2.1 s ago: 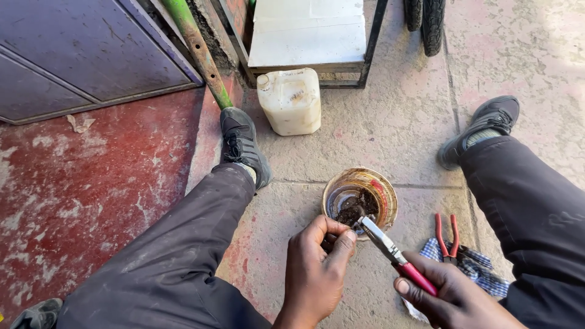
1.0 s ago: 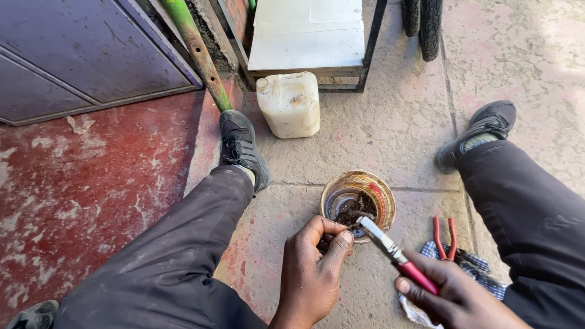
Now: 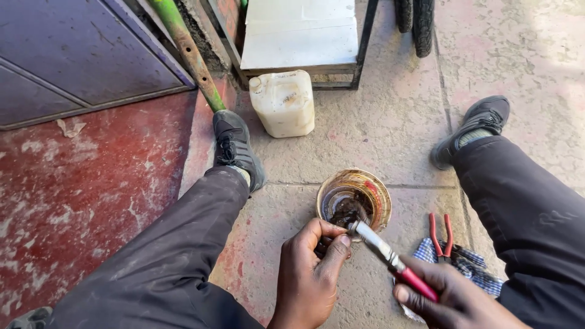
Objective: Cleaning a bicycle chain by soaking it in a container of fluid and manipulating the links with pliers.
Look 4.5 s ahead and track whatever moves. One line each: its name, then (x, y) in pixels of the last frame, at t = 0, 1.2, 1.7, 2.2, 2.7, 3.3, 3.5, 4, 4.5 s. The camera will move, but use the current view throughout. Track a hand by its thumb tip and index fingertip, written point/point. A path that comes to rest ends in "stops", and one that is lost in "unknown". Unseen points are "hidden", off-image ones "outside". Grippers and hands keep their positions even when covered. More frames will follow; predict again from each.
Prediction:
left hand: (344, 243)/(346, 245) (352, 240)/(349, 240) (349, 243)/(348, 237) (349, 240)/(344, 233) (350, 236)/(346, 230) (343, 234)/(341, 229) (346, 236)/(347, 230) stops
right hand: (396, 295)/(373, 266) (415, 292)/(393, 282) (403, 286)/(388, 294) (401, 288)/(387, 273) (394, 292)/(401, 298) (403, 290)/(386, 278) (397, 294)/(390, 296) (395, 293)/(396, 301) (395, 292)/(386, 289)

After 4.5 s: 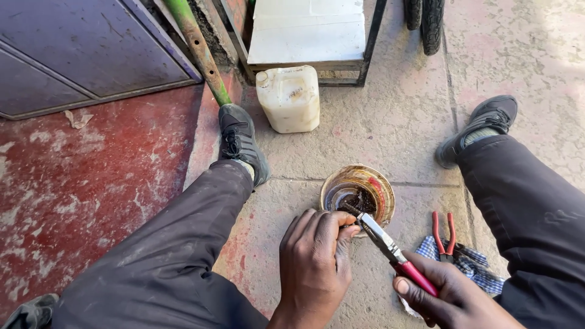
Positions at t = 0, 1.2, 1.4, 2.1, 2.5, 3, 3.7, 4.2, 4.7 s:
pliers with crimson handles and silver jaws: (398, 258) (386, 262) (387, 263) (396, 269) (398, 259) (394, 266) (389, 270) (399, 278) (403, 265)
greasy bicycle chain: (351, 208) (351, 213) (351, 212) (354, 213) (354, 211) (355, 210) (357, 214) (366, 220) (365, 214)
left hand: (350, 231)/(350, 223) (347, 235)/(349, 225) (348, 235)/(349, 226) (343, 237)/(351, 227) (353, 238)/(351, 233) (352, 232)/(353, 220) (347, 240)/(353, 227) (363, 244)/(366, 232) (360, 236)/(360, 226)
right hand: (397, 287)/(387, 285) (401, 292)/(387, 295) (392, 290)/(385, 295) (394, 294)/(406, 301) (397, 286)/(387, 283) (394, 292)/(405, 298) (399, 297)/(394, 306) (418, 306)/(403, 315) (417, 289)/(412, 309)

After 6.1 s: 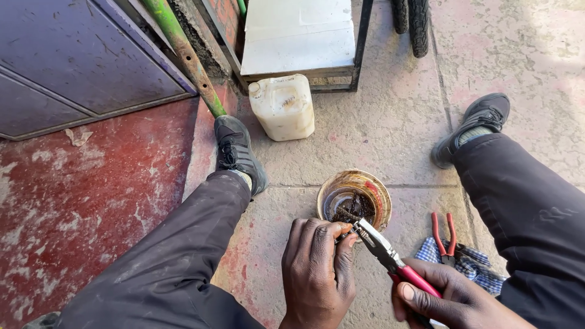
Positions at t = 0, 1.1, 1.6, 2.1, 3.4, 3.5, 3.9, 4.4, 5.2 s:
pliers with crimson handles and silver jaws: (394, 263) (399, 261) (402, 252) (406, 264) (403, 261) (407, 253) (407, 253) (405, 259) (390, 259)
greasy bicycle chain: (347, 217) (352, 217) (348, 219) (341, 212) (335, 207) (339, 206) (341, 205) (341, 208) (343, 210)
left hand: (352, 238)/(350, 232) (348, 237)/(350, 226) (354, 229)/(348, 225) (355, 233)/(353, 237) (348, 228)/(347, 219) (348, 226)/(346, 219) (350, 228)/(348, 221) stops
right hand: (404, 294)/(399, 304) (395, 290)/(404, 301) (404, 277)/(402, 290) (405, 291)/(404, 295) (404, 286)/(392, 287) (410, 277)/(399, 283) (409, 277)/(398, 280) (407, 284)/(405, 295) (408, 279)/(389, 298)

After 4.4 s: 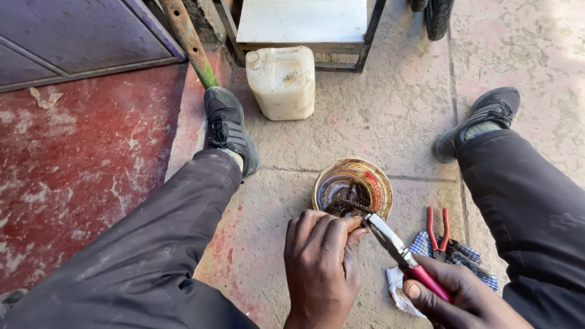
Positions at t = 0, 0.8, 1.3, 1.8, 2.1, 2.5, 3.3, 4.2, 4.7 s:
pliers with crimson handles and silver jaws: (408, 262) (395, 263) (400, 267) (408, 268) (401, 273) (409, 268) (411, 261) stops
greasy bicycle chain: (349, 207) (353, 210) (353, 208) (358, 211) (354, 211) (356, 212) (360, 211) (355, 212) (356, 216)
left hand: (362, 233)/(361, 223) (363, 234)/(362, 225) (365, 237)/(360, 227) (369, 235)/(366, 228) (360, 240)/(359, 230) (367, 237)/(366, 227) (368, 237)/(366, 233) (362, 238)/(361, 233) (354, 239)/(355, 234)
right hand: (408, 290)/(404, 300) (414, 289)/(390, 305) (408, 294)/(403, 308) (399, 294)/(420, 299) (434, 295)/(408, 295) (410, 296)/(401, 301) (406, 287)/(419, 299) (408, 287)/(408, 296) (409, 289)/(415, 297)

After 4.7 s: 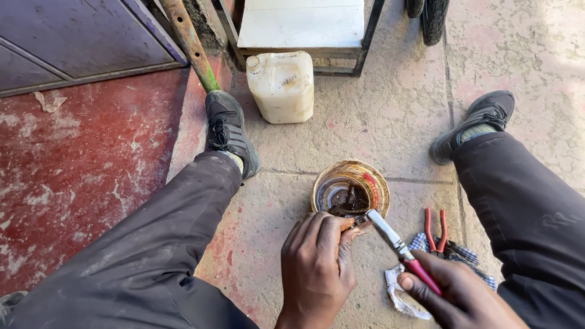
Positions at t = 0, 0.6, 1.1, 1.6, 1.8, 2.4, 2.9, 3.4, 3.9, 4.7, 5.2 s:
pliers with crimson handles and silver jaws: (407, 256) (393, 266) (395, 263) (389, 260) (394, 259) (402, 255) (404, 253) (391, 265) (404, 255) (395, 258) (403, 257)
greasy bicycle chain: (349, 211) (345, 210) (345, 210) (350, 211) (350, 212) (349, 211) (348, 210) (340, 209) (350, 208) (352, 216) (377, 238)
left hand: (348, 234)/(348, 228) (346, 236)/(349, 229) (351, 235)/(353, 226) (351, 237)/(354, 224) (346, 238)/(351, 227) (344, 233)/(350, 225) (346, 237)/(351, 226) (339, 244)/(348, 226) (349, 231)/(356, 223) (342, 238)/(351, 229) (365, 241)/(368, 226)
right hand: (402, 283)/(409, 291) (389, 295)/(397, 297) (395, 289)/(404, 302) (400, 278)/(394, 300) (397, 285)/(381, 286) (401, 280)/(393, 287) (399, 283)/(404, 293) (384, 296)/(388, 295) (399, 285)/(404, 292) (397, 285)/(394, 295) (420, 274)/(407, 292)

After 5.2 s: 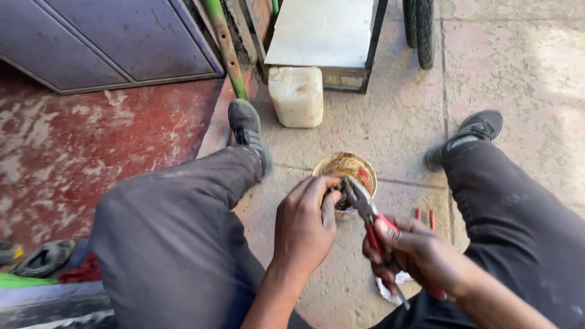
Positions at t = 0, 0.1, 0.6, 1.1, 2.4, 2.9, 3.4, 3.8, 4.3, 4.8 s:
pliers with crimson handles and silver jaws: (369, 216) (372, 216) (396, 222) (391, 222) (370, 220) (364, 221) (355, 211) (359, 209) (360, 212) (365, 218)
greasy bicycle chain: (342, 194) (343, 197) (350, 193) (329, 164) (319, 163) (323, 167) (327, 163) (333, 161) (328, 164) (330, 165)
left hand: (333, 197)/(335, 185) (333, 198)/(336, 187) (337, 202)/(352, 181) (315, 173)/(331, 159) (314, 187)/(320, 166) (312, 186)/(317, 170) (322, 170)/(323, 164) (327, 172)/(328, 164) (325, 173)/(326, 167) (326, 181)/(326, 179)
right hand: (382, 227)/(373, 244) (383, 228)/(377, 249) (412, 245)/(406, 275) (431, 237)/(398, 238) (365, 238)/(373, 253) (357, 240)/(372, 252) (365, 224)/(342, 239) (369, 221)/(351, 236) (364, 224)/(360, 245) (360, 244)/(364, 254)

